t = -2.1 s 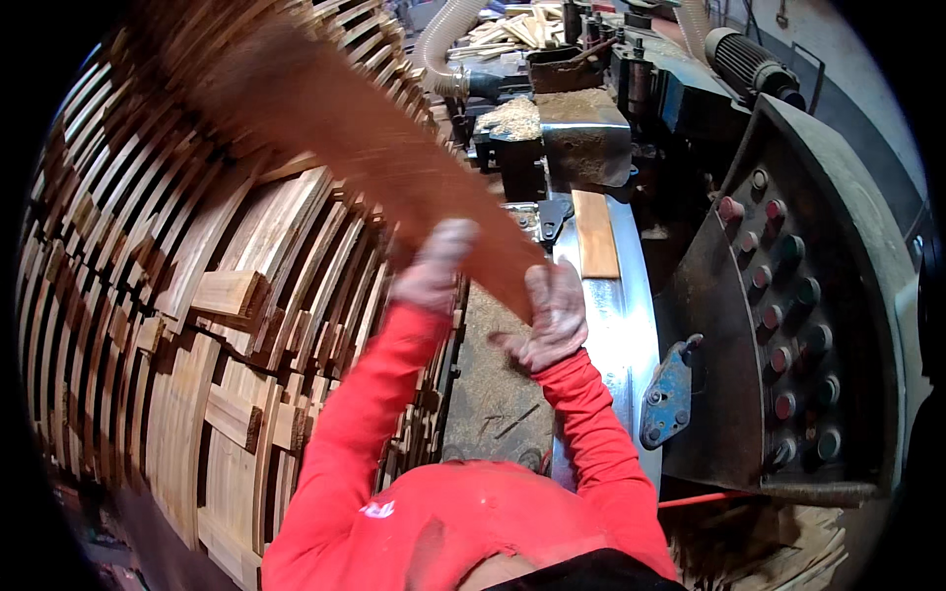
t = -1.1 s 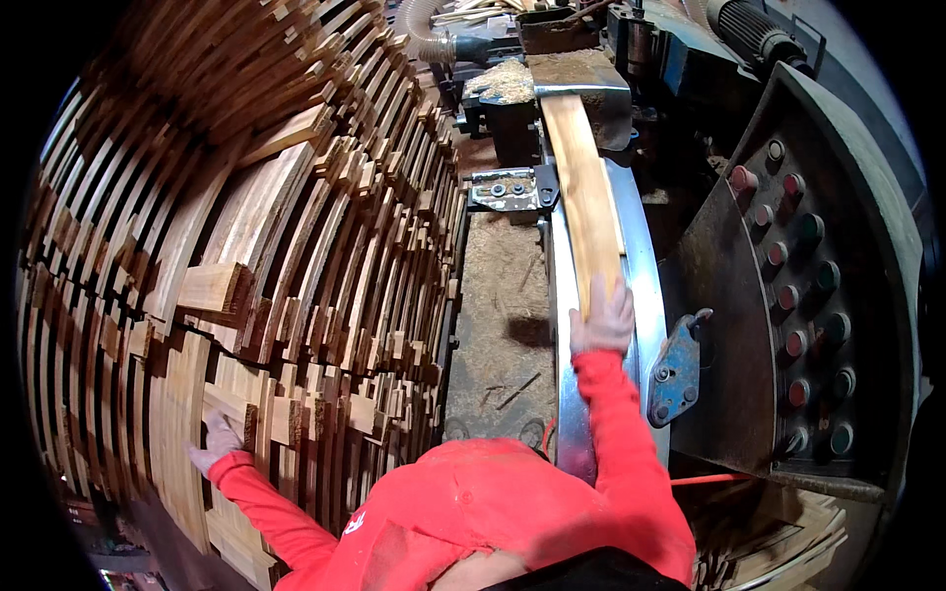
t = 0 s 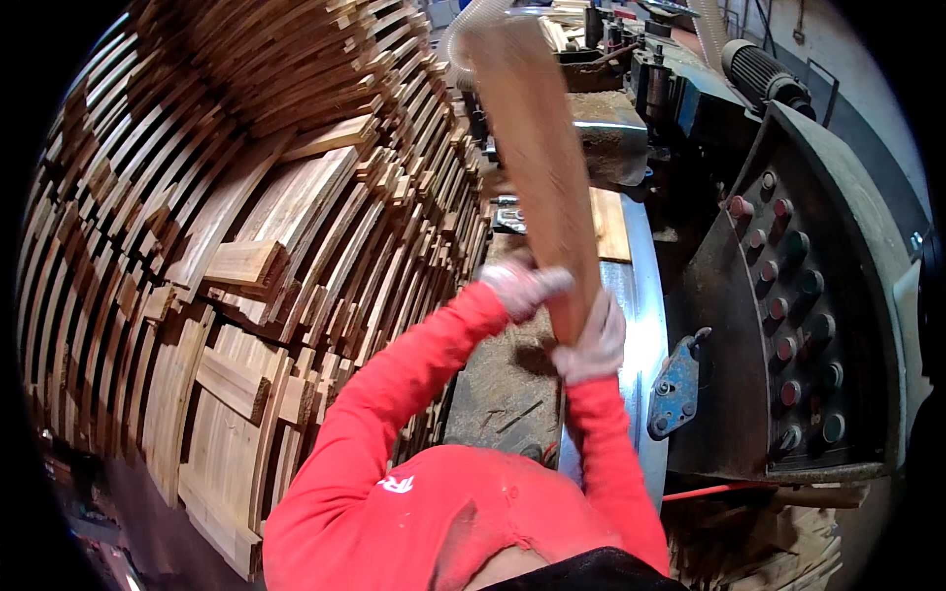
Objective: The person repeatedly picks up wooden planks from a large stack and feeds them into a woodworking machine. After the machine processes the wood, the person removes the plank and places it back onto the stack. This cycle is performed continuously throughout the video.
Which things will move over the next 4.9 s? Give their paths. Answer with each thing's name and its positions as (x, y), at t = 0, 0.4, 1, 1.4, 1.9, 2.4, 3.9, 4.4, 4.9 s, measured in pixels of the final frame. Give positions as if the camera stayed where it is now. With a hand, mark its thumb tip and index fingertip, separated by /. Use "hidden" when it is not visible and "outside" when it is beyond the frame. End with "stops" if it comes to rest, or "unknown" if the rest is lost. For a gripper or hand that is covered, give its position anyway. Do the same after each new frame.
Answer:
wooden plank: (540, 177) (618, 309) (614, 205) (609, 310) (605, 235) (605, 235) hidden hidden hidden
wooden plank: (173, 406) (173, 406) (180, 397) (180, 421) (282, 160) (613, 374) (607, 234) (596, 198) hidden
wooden plank: hidden hidden hidden hidden hidden hidden (194, 266) (592, 317) (635, 189)
left hand: (557, 291)/(550, 285) (562, 384)/(559, 384) (169, 420)/(184, 413) (143, 436)/(165, 451) (295, 212)/(298, 174) (613, 396)/(590, 413) (151, 305)/(136, 292) (589, 327)/(582, 330) (297, 288)/(312, 275)
right hand: (551, 343)/(595, 301) (589, 426)/(626, 405) (603, 311)/(626, 291) (597, 414)/(619, 398) (542, 281)/(575, 245) (568, 494)/(614, 466) (599, 267)/(612, 250) (573, 445)/(611, 418) (614, 290)/(642, 272)

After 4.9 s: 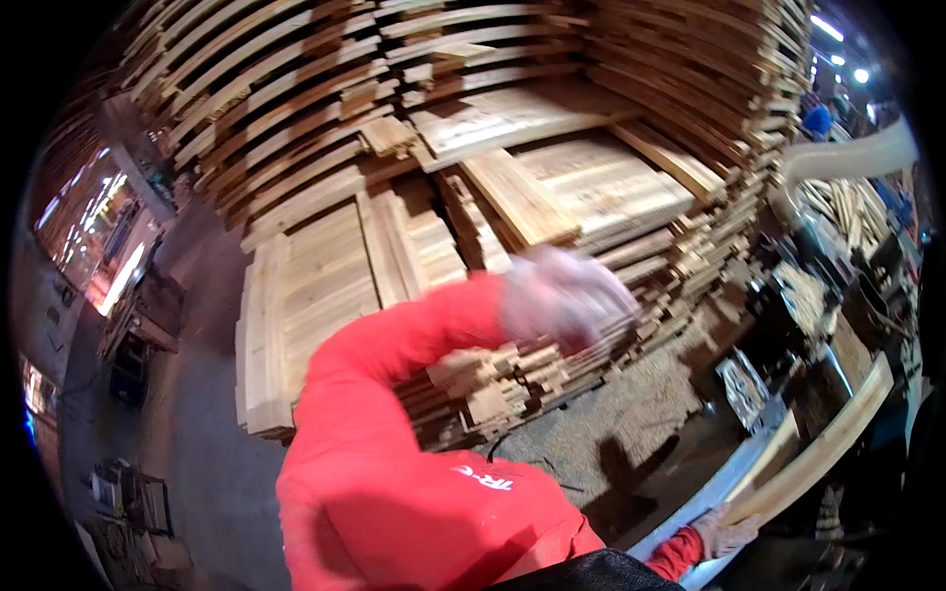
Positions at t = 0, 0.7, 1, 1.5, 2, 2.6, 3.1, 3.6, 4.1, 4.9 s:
wooden plank: (816, 454) (709, 531) (766, 466) (810, 474) hidden hidden hidden hidden hidden hidden
wooden plank: (318, 199) (317, 211) (310, 223) (828, 339) (761, 507) (750, 487) (780, 485) (806, 475) hidden hidden
wooden plank: hidden hidden hidden hidden hidden (323, 256) (319, 294) (788, 338) (723, 528) (672, 566)
wooden plank: hidden hidden hidden hidden hidden hidden hidden (294, 395) (294, 395) (262, 289)
left hand: (595, 324)/(613, 320) (311, 194)/(313, 197) (263, 232)/(262, 236) (745, 394)/(748, 385) (666, 534)/(671, 519) (405, 225)/(381, 210) (335, 272)/(341, 269) (735, 412)/(739, 403) (688, 530)/(685, 522) (282, 303)/(253, 297)
right hand: (731, 506)/(757, 515) (615, 590)/outside (725, 506)/(741, 505) (682, 476)/(752, 481) (639, 568)/(671, 586) (649, 558)/(685, 554) (715, 516)/(726, 512) (654, 491)/(723, 458) (609, 585)/outside (628, 577)/(663, 579)

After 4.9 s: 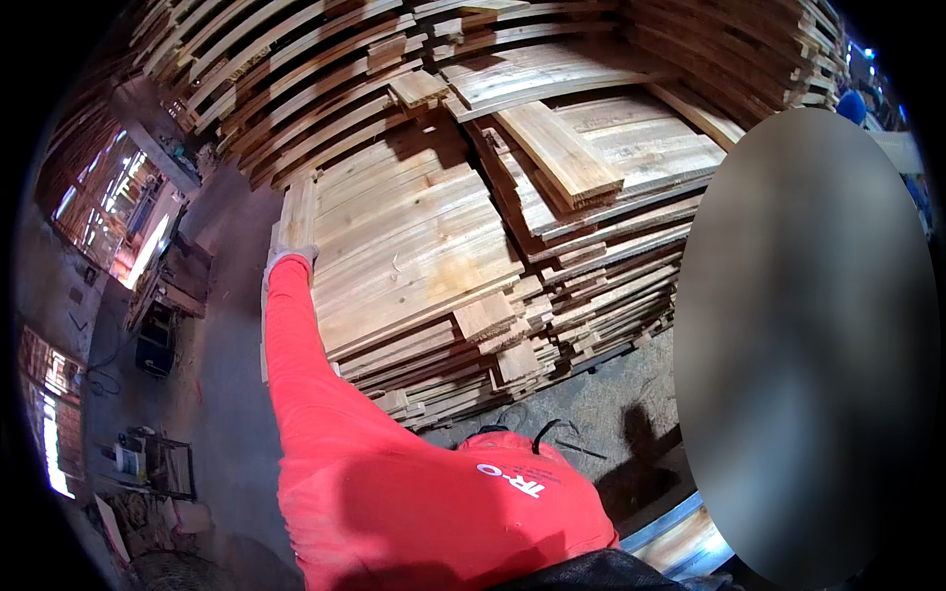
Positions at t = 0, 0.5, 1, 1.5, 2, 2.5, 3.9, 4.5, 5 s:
wooden plank: (684, 544) (788, 455) hidden hidden hidden hidden hidden hidden hidden
wooden plank: (294, 239) (385, 214) (731, 505) (830, 430) (748, 474) (784, 460) hidden hidden hidden
wooden plank: (414, 295) (414, 295) (414, 295) (414, 295) (381, 303) (389, 323) (810, 439) (778, 476) (813, 464)
wooden plank: hidden hidden hidden hidden hidden (410, 259) (410, 259) (387, 267) (824, 356)
left hand: (314, 253)/(285, 249) (309, 180)/(379, 140) (717, 507)/(709, 501) (600, 410)/(605, 406) (343, 302)/(379, 315) (338, 315)/(341, 308) (397, 279)/(422, 281) (344, 253)/(343, 251) (758, 449)/(763, 424)
right hand: (640, 550)/(674, 557) (737, 466)/(762, 469) (606, 556)/(649, 567) (734, 486)/(764, 503) (648, 536)/(683, 538) (734, 493)/(758, 495) (715, 494)/(749, 494) (713, 505)/(736, 506) (688, 481)/(745, 488)

